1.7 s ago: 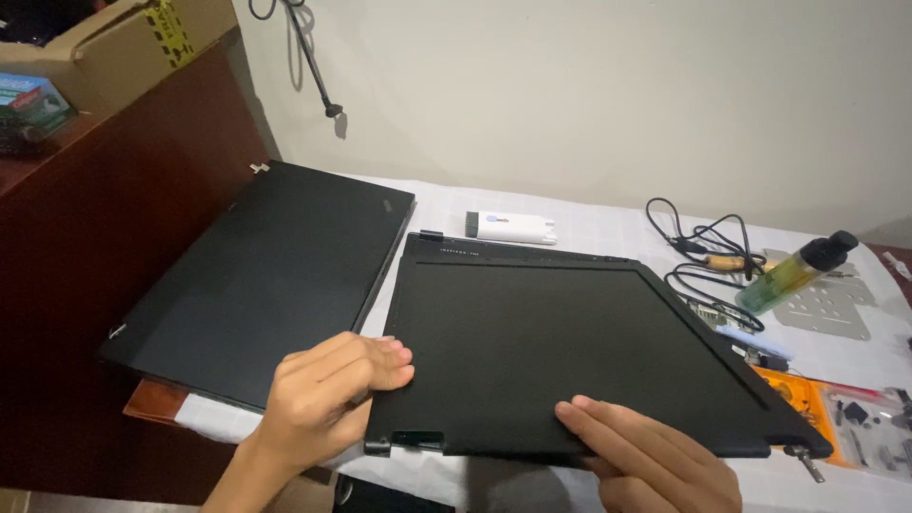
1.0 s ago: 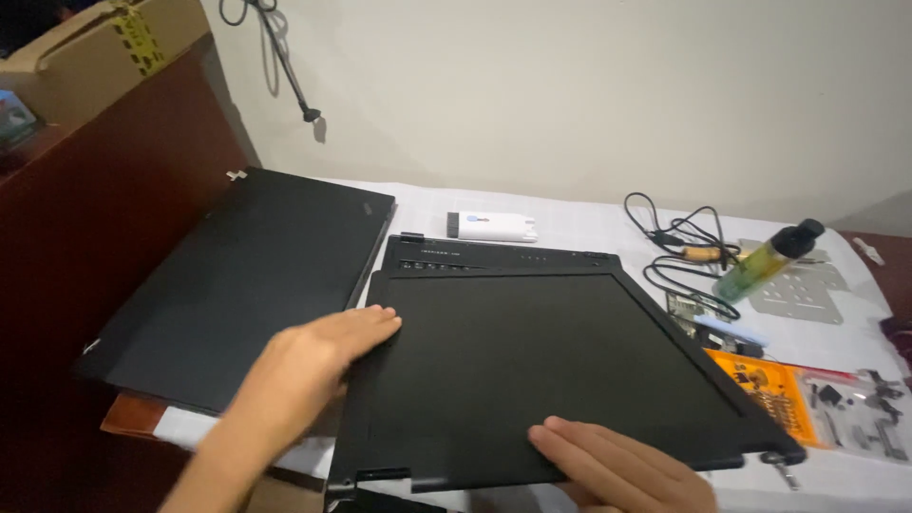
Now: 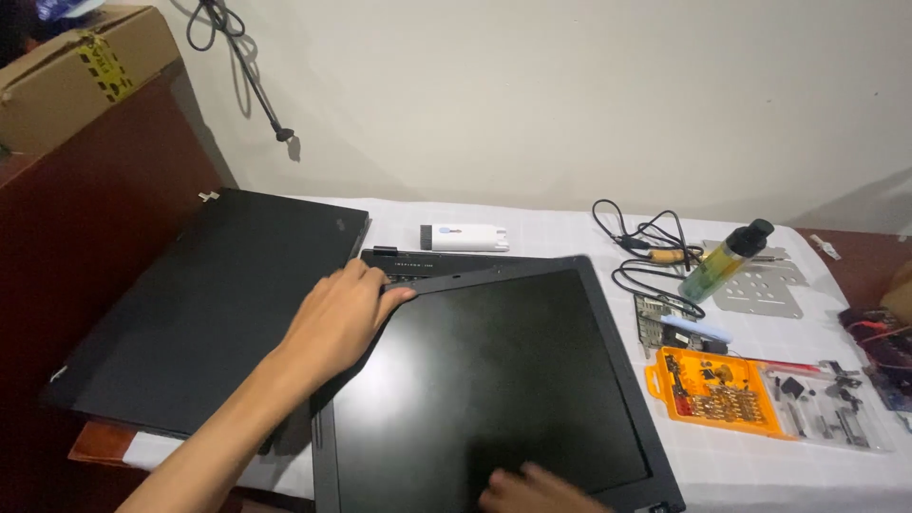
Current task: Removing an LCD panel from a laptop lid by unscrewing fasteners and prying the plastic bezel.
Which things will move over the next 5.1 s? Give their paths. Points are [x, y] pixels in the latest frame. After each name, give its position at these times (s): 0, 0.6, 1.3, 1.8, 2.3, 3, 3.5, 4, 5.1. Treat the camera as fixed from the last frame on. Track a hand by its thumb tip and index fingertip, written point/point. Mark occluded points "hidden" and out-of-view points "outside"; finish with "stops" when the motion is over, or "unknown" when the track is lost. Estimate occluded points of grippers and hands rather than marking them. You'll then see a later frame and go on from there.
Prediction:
black Dell laptop lid with LCD screen: [477, 396] [494, 469] [465, 441] [446, 317] [450, 320] [454, 321] [456, 312] stops
blue screwdriver with gray cap: hidden [625, 453] [670, 365] [664, 327] [692, 351] [797, 307] [806, 277] [816, 270] [803, 272]
left hand: [408, 293]/[374, 306] [452, 443]/[410, 418] [402, 347]/[382, 327] [405, 213]/[392, 211] [432, 228]/[409, 227] [446, 227]/[424, 230] [642, 307]/[645, 303] [676, 331]/[694, 343] [676, 335]/[703, 339]

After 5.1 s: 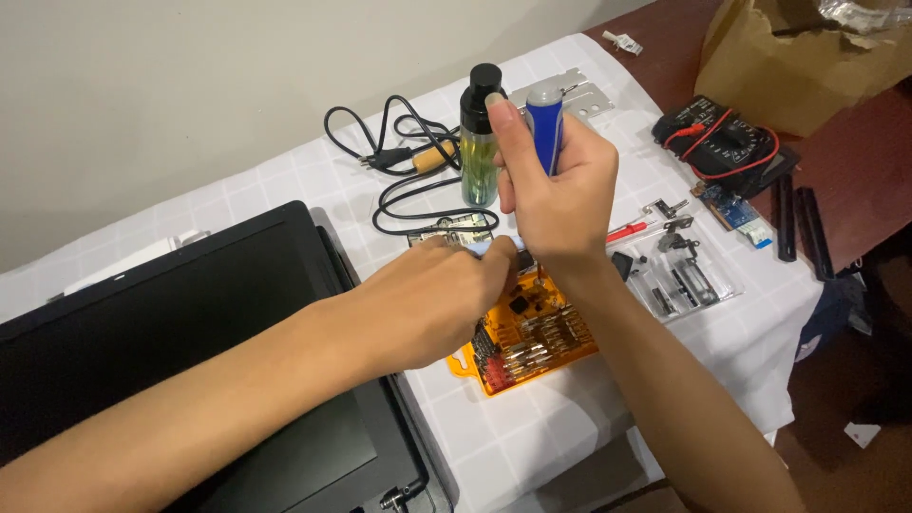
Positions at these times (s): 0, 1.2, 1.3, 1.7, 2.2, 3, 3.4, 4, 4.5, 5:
blue screwdriver with gray cap: [544, 150] [550, 151] [551, 153] [554, 157] [341, 376] [346, 426] [303, 495] outside outside outside
left hand: [454, 293]/[492, 278] outside outside outside [402, 503]/[406, 486] [391, 497]/[400, 497] [383, 511]/[395, 510] outside outside outside/[402, 507]
right hand: [497, 106]/[508, 174] [505, 114]/[520, 181] [504, 113]/[521, 180] [514, 117]/[522, 185] [292, 361]/[331, 410] [290, 460]/[328, 467] outside/[263, 473] outside outside outside

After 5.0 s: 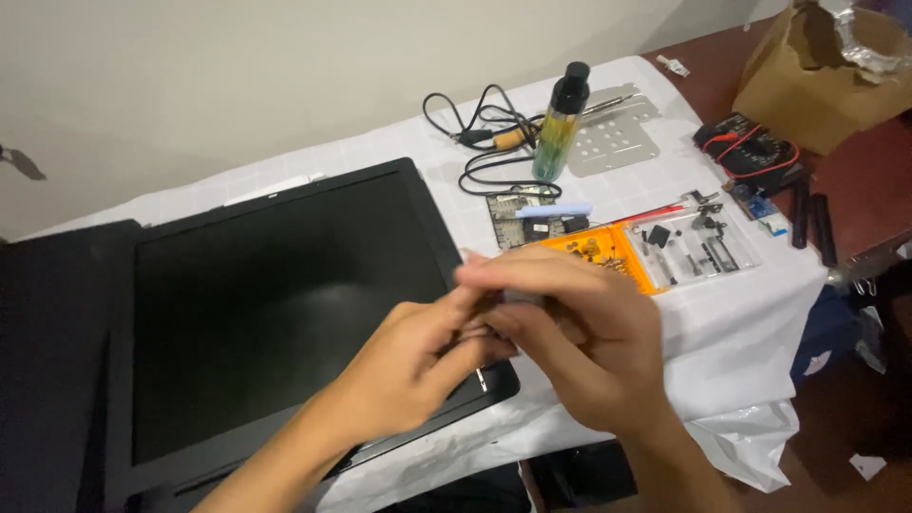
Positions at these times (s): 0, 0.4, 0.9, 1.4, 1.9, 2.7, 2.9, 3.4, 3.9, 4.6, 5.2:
black Dell laptop lid with LCD screen: [292, 306] [292, 306] [292, 306] [292, 306] [292, 306] [292, 306] [292, 306] [292, 306] [269, 284] [260, 305] [260, 305]
blue screwdriver with gray cap: [487, 306] [485, 297] [488, 317] [504, 298] hidden hidden hidden hidden hidden [433, 313] [444, 267]
left hand: [491, 340]/[521, 318] [483, 335]/[497, 318] [503, 346]/[499, 332] [511, 341]/[510, 341] [483, 344]/[518, 359] [476, 357]/[496, 386] [484, 349]/[499, 384] [478, 353]/[492, 372] [466, 339]/[495, 326] [453, 386]/[457, 305] [457, 383]/[456, 298]
right hand: [501, 302]/[471, 277] [482, 294]/[466, 259] [466, 309]/[465, 278] [480, 290]/[492, 285] [392, 306]/[499, 346] [464, 363]/[550, 351] [435, 296]/[525, 338] [487, 221]/[494, 323] [452, 277]/[449, 360] [414, 265]/[398, 299] [448, 199]/[443, 266]

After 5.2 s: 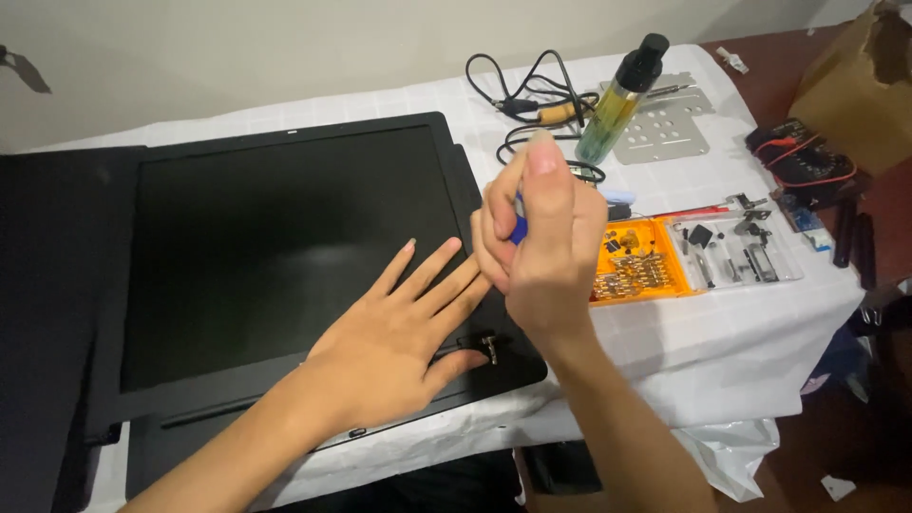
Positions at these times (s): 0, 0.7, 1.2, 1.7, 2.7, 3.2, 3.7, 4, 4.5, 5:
black Dell laptop lid with LCD screen: [296, 249] [296, 249] [297, 254] [309, 246] [280, 245] [281, 245] [288, 241] [291, 239] [291, 255] [318, 244]
blue screwdriver with gray cap: [519, 231] [659, 246] [569, 344] [600, 333] [449, 359] [447, 354] [453, 354] [445, 361] [552, 332] [634, 237]
left hand: [485, 359]/[497, 271] [440, 381]/[433, 301] [316, 404]/[294, 356] [242, 348]/[248, 314] [228, 396]/[224, 385] [214, 407]/[222, 360] [164, 294]/[179, 249] [207, 307]/[185, 248] [209, 341]/[179, 263] [229, 288]/[199, 231]
right hand: [541, 154]/[512, 231] [687, 172]/[633, 210] [516, 358]/[504, 339] [546, 346]/[535, 332] [400, 371]/[394, 354] [395, 374]/[394, 359] [402, 370]/[395, 350] [391, 375]/[377, 340] [491, 322]/[486, 285] [609, 235]/[594, 229]

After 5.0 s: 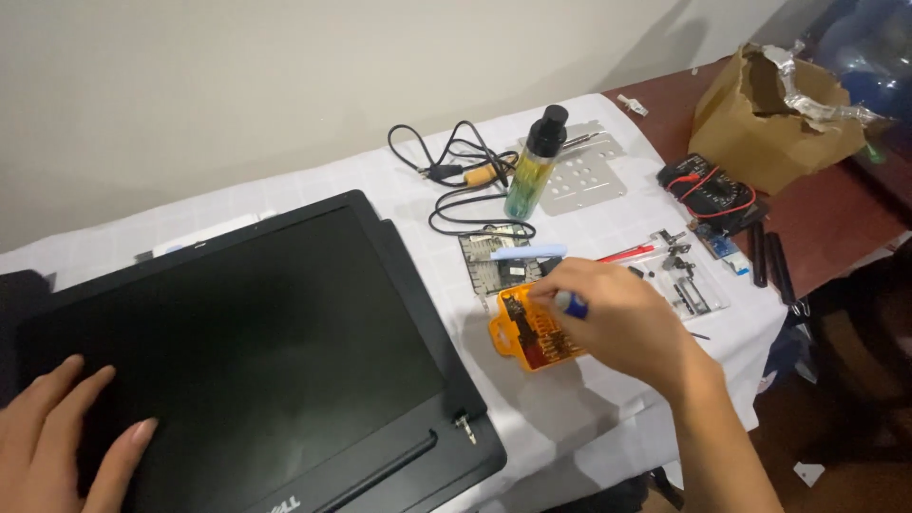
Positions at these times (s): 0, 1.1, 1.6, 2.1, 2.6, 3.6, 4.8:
blue screwdriver with gray cap: [574, 305] [562, 310] [544, 310] [542, 307] [546, 297] [104, 453] [192, 354]
right hand: [550, 306]/[535, 301] [551, 309]/[534, 309] [537, 309]/[526, 314] [523, 309]/[531, 318] [515, 306]/[517, 314] [54, 502]/[69, 492] [96, 325]/[164, 335]

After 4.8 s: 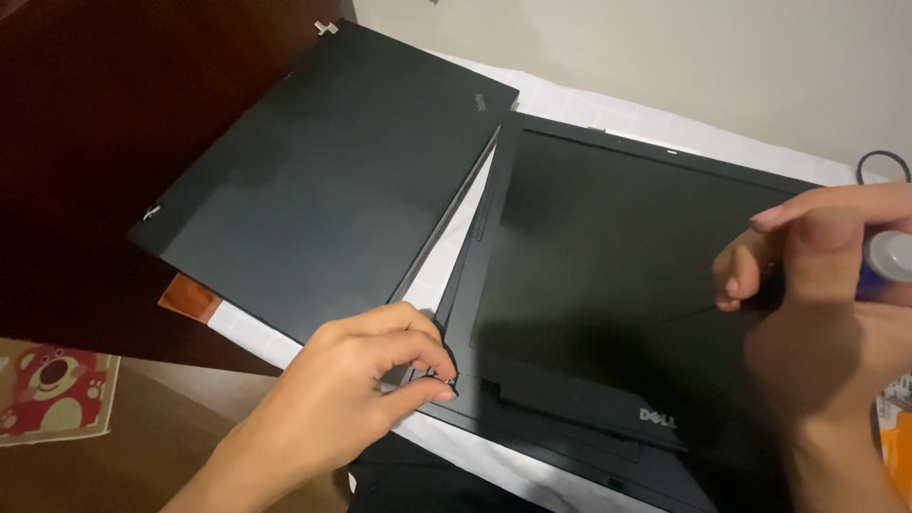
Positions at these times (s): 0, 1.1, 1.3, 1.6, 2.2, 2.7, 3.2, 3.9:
blue screwdriver with gray cap: [855, 271] [829, 232] [733, 272] [469, 312] [463, 287] [457, 285] [468, 378] [429, 428]
left hand: [449, 390]/[445, 391] [447, 399]/[453, 391] [448, 402]/[461, 372] [461, 386]/[459, 379] [449, 374]/[447, 372] [448, 381]/[443, 374] [459, 395]/[467, 391] [447, 395]/[448, 377]
right hand: [825, 193]/[771, 227] [814, 148]/[768, 220] [821, 200]/[695, 252] [472, 235]/[449, 267] [441, 240]/[432, 261] [429, 280]/[413, 188] [461, 388]/[438, 315] [433, 403]/[361, 355]

